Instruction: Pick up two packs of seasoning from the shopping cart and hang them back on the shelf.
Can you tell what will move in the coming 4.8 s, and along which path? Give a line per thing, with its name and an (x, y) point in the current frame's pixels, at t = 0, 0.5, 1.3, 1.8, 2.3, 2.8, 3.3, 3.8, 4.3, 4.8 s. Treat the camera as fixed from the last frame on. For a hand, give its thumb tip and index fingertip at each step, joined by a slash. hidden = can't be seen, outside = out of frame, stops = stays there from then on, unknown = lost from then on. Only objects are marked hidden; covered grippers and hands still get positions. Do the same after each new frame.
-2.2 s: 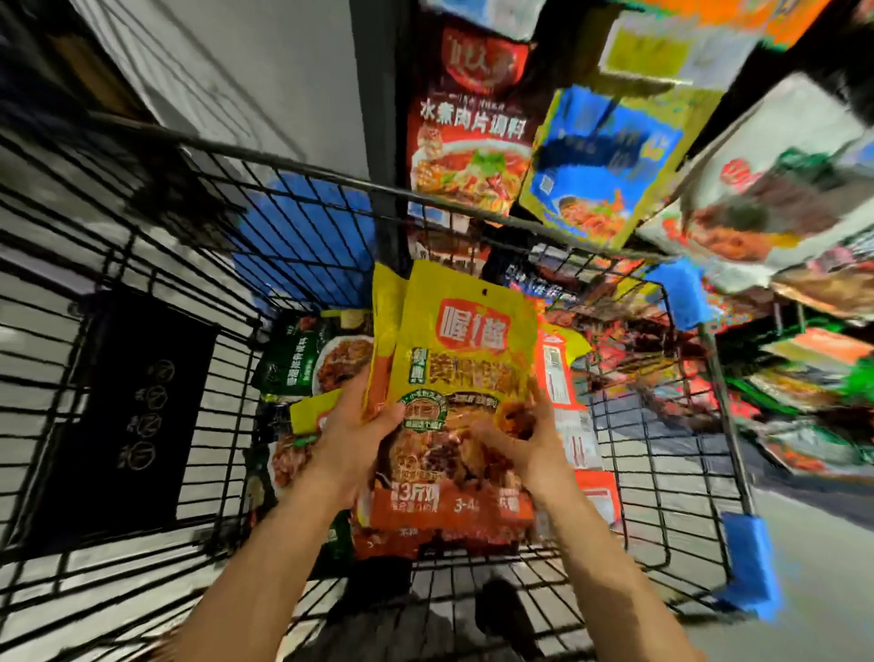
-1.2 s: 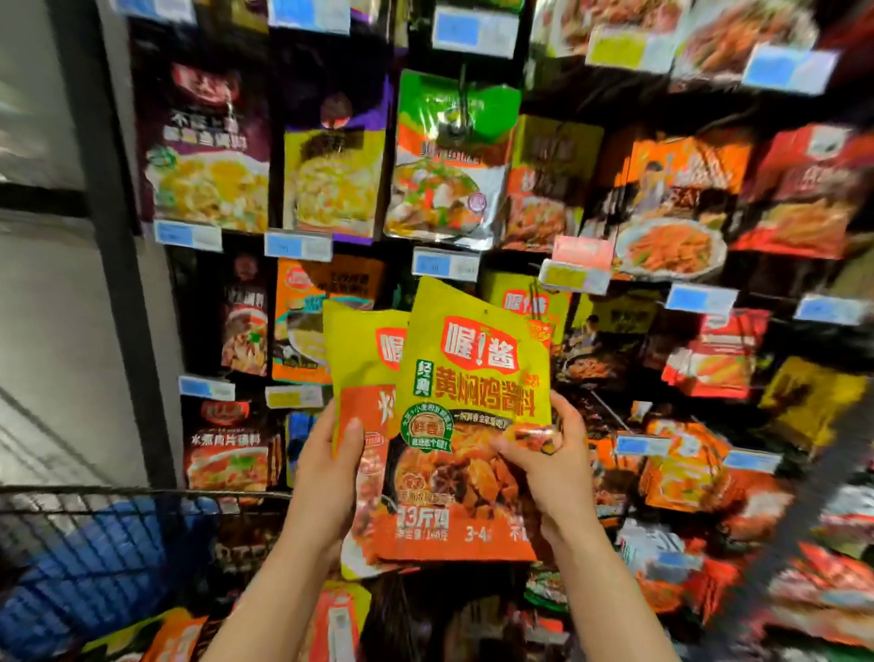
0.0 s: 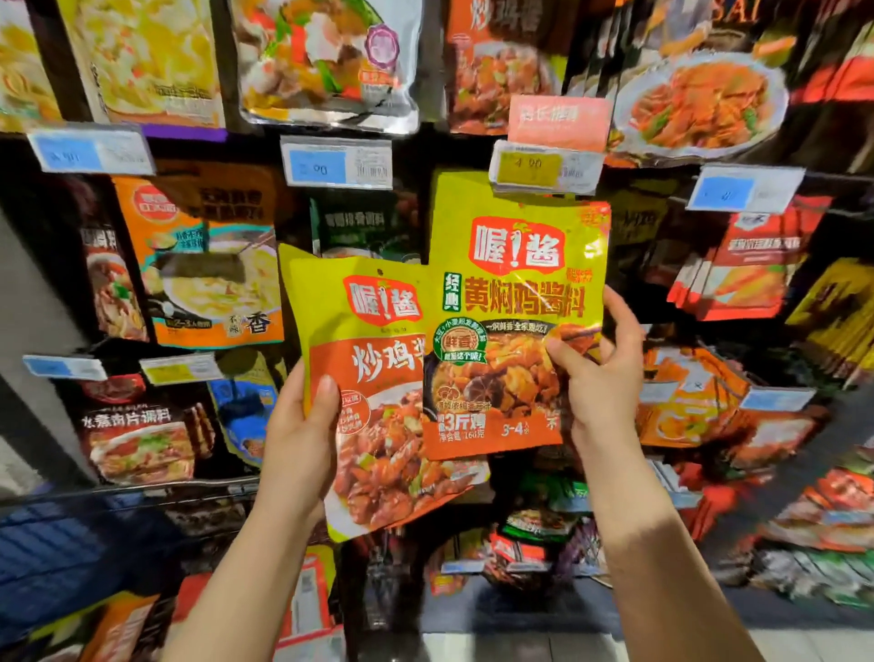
yellow braised chicken sauce pack: (516, 317) (518, 301) (495, 259) (493, 228) stops
yellow and orange stir-fry chicken sauce pack: (385, 389) (386, 395) (355, 412) (392, 413) (491, 215) outside outside outside (535, 0) (519, 30)
yellow braised chicken sauce pack: hidden hidden hidden (307, 371) (350, 259) (352, 211) (347, 211) (352, 209) (344, 211) (450, 284)
left hand: (331, 371)/(340, 344) (334, 379)/(340, 354) (297, 403)/(301, 376) (313, 400)/(315, 374) (264, 237)/(280, 204) (239, 161)/(248, 135) (241, 168)/(257, 149) (248, 159)/(260, 139) (240, 154)/(251, 117) (366, 239)/(370, 221)
right hand: (548, 343)/(600, 292) (551, 320)/(595, 271) (532, 282)/(554, 267) (422, 430)/(465, 352) (498, 253)/(605, 167) outside outside outside (570, 17)/outside (521, 240)/(567, 168)

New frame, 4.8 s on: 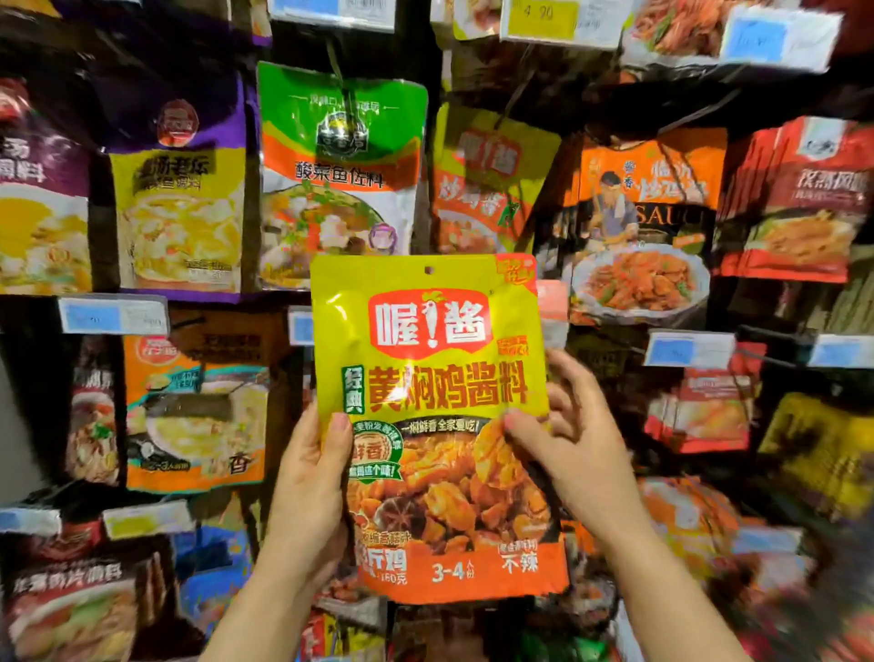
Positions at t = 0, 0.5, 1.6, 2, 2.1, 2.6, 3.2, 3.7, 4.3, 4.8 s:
yellow braised chicken sauce pack: (437, 426) (502, 508) (479, 453) (457, 421) (455, 419) (479, 402) (479, 402) hidden hidden hidden
left hand: (363, 417)/(366, 396) (444, 494)/(456, 478) (429, 442)/(454, 448) (445, 473)/(412, 429) (441, 479)/(410, 431) (403, 565)/(407, 538) outside outside outside outside
right hand: (503, 415)/(538, 351) (547, 521)/(583, 458) (525, 448)/(558, 397) (505, 413)/(524, 380) (502, 413)/(518, 379) (528, 458)/(542, 422) outside outside outside outside

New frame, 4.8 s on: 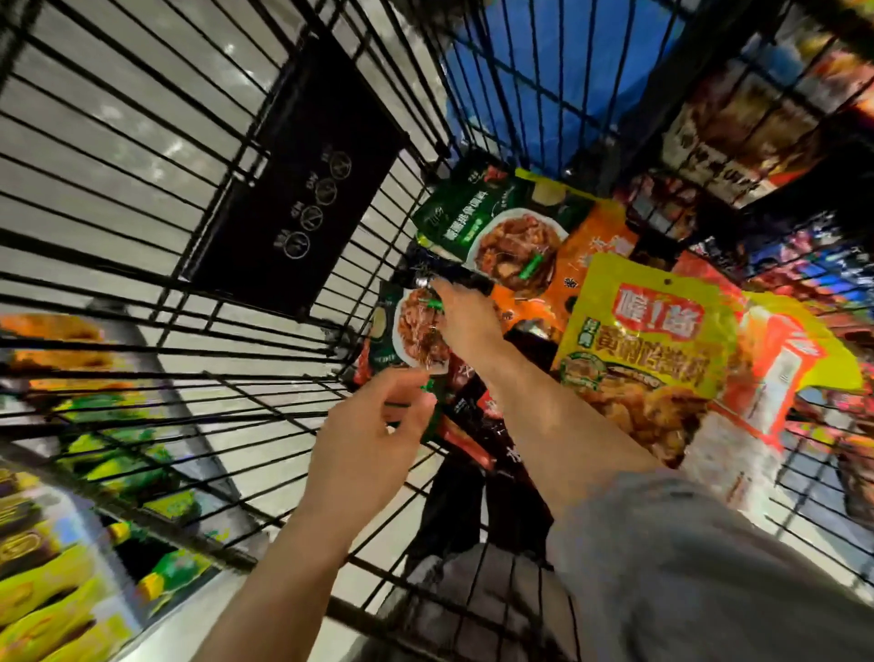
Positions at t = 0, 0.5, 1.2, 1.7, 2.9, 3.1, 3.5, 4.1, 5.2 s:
yellow braised chicken sauce pack: (642, 366) (716, 341) (687, 330) (710, 309) (408, 387) (401, 384) (404, 385) (439, 398) (495, 399)
dark green sweet and sour rib seasoning pack: (414, 334) (587, 360) (574, 418) (611, 396) (409, 315) (408, 318) (410, 314) (485, 290) (511, 310)
dark green sweet and sour rib seasoning pack: (501, 232) (501, 232) (501, 232) (501, 232) (495, 217) (497, 224) (497, 218) (659, 357) (669, 346)
left hand: (431, 395)/(438, 382) (519, 356)/(507, 332) (551, 361)/(553, 332) (573, 353)/(568, 296) (368, 319)/(375, 286) (369, 317)/(374, 283) (369, 308)/(372, 270) (438, 286)/(443, 242) (464, 302)/(465, 265)
right hand: (445, 308)/(438, 269) (659, 417)/(687, 393) (588, 413)/(650, 353) (630, 393)/(710, 365) (509, 260)/(518, 210) (495, 294)/(521, 228) (522, 253)/(514, 241) (641, 421)/(640, 388) (630, 384)/(659, 372)

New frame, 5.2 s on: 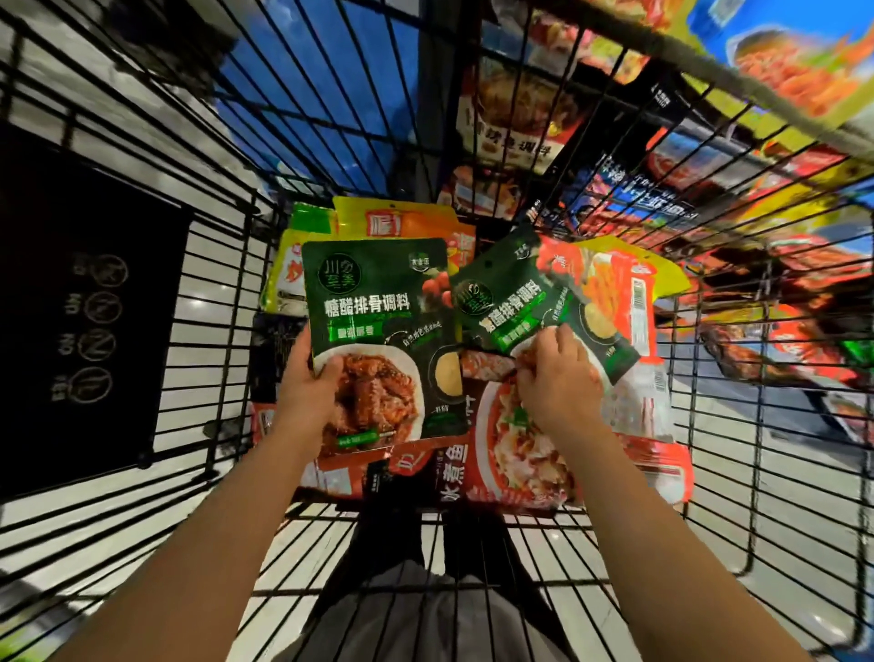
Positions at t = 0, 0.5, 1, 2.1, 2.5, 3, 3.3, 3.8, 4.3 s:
dark green sweet and sour rib seasoning pack: (385, 344) (391, 343) (358, 297) hidden hidden hidden hidden hidden hidden
dark green sweet and sour rib seasoning pack: (539, 317) (519, 296) (436, 336) hidden hidden hidden hidden hidden hidden
left hand: (333, 357)/(319, 318) (354, 356)/(334, 314) (393, 359)/(359, 309) unknown
right hand: (523, 366)/(543, 343) (524, 346)/(532, 347) (445, 377)/(437, 350) unknown

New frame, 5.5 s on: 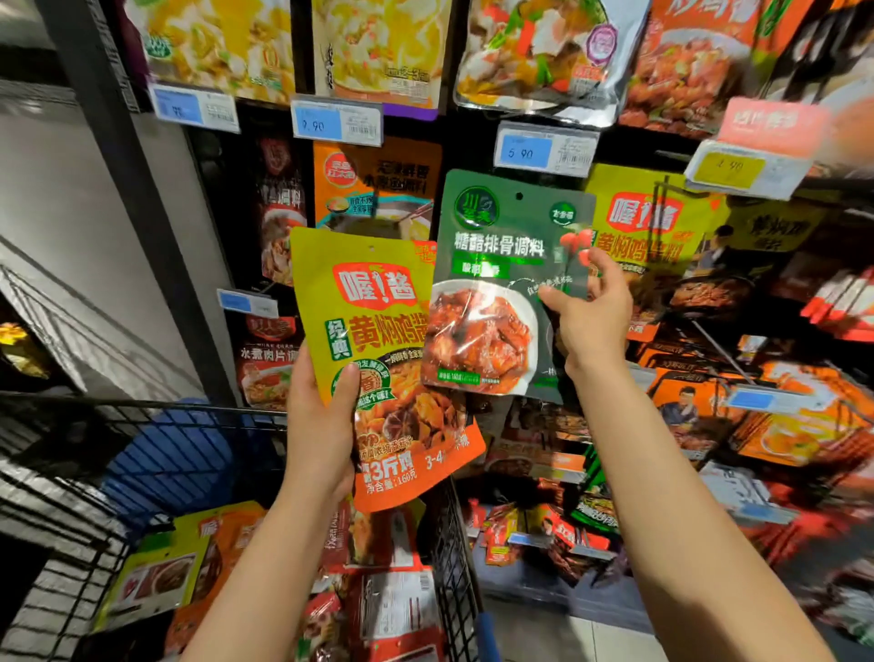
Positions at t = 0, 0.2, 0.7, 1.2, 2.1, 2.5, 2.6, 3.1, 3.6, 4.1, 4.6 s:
yellow braised chicken sauce pack: (382, 366) (383, 368) (384, 363) (398, 356) (389, 366) (544, 372) (583, 385) (708, 320) (714, 303) (713, 302) (693, 292)
dark green sweet and sour rib seasoning pack: (503, 284) (511, 263) (507, 256) (514, 259) (497, 232) stops
left hand: (353, 362)/(336, 325) (349, 359)/(335, 323) (354, 356)/(342, 324) (371, 351)/(355, 319) (349, 361)/(335, 326) (489, 372)/(480, 327) (527, 388)/(519, 337) (633, 330)/(609, 259) (641, 310)/(607, 246) (631, 301)/(606, 240) (611, 302)/(588, 254)
right hand: (535, 290)/(581, 251) (543, 264)/(591, 227) (544, 247)/(591, 211) (554, 244)/(598, 209) (476, 301)/(513, 256) (555, 392)/(616, 327) (600, 404)/(668, 345) (711, 356)/(777, 308) (710, 330)/(772, 282) (715, 321)/(765, 275) (699, 310)/(737, 268)

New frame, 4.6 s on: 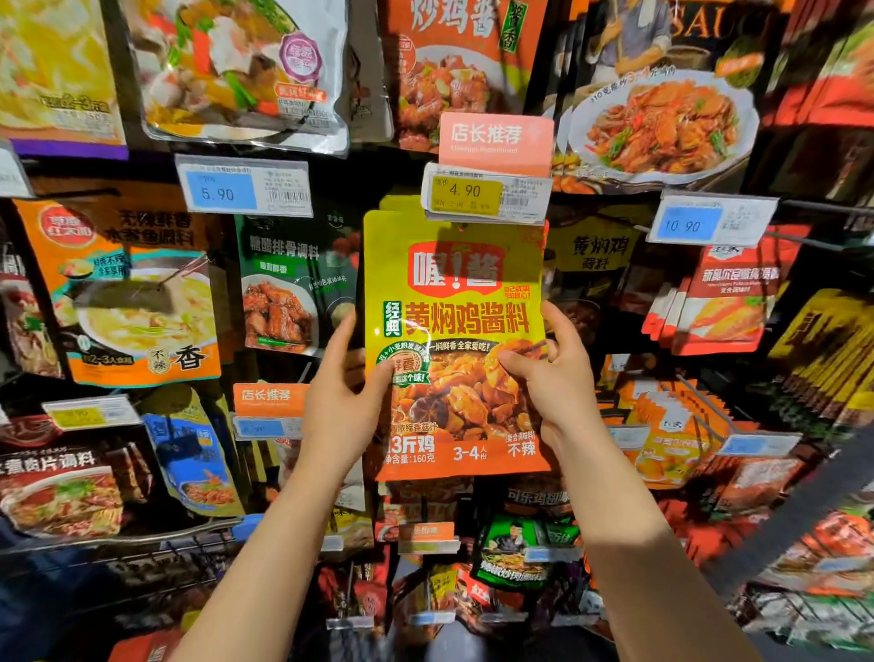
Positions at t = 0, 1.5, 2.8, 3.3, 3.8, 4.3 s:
yellow braised chicken sauce pack: (457, 344) (277, 340) hidden hidden hidden hidden
left hand: (390, 360)/(357, 305) outside outside outside outside outside
right hand: (500, 354)/(536, 300) (124, 645)/(120, 657) outside outside outside outside

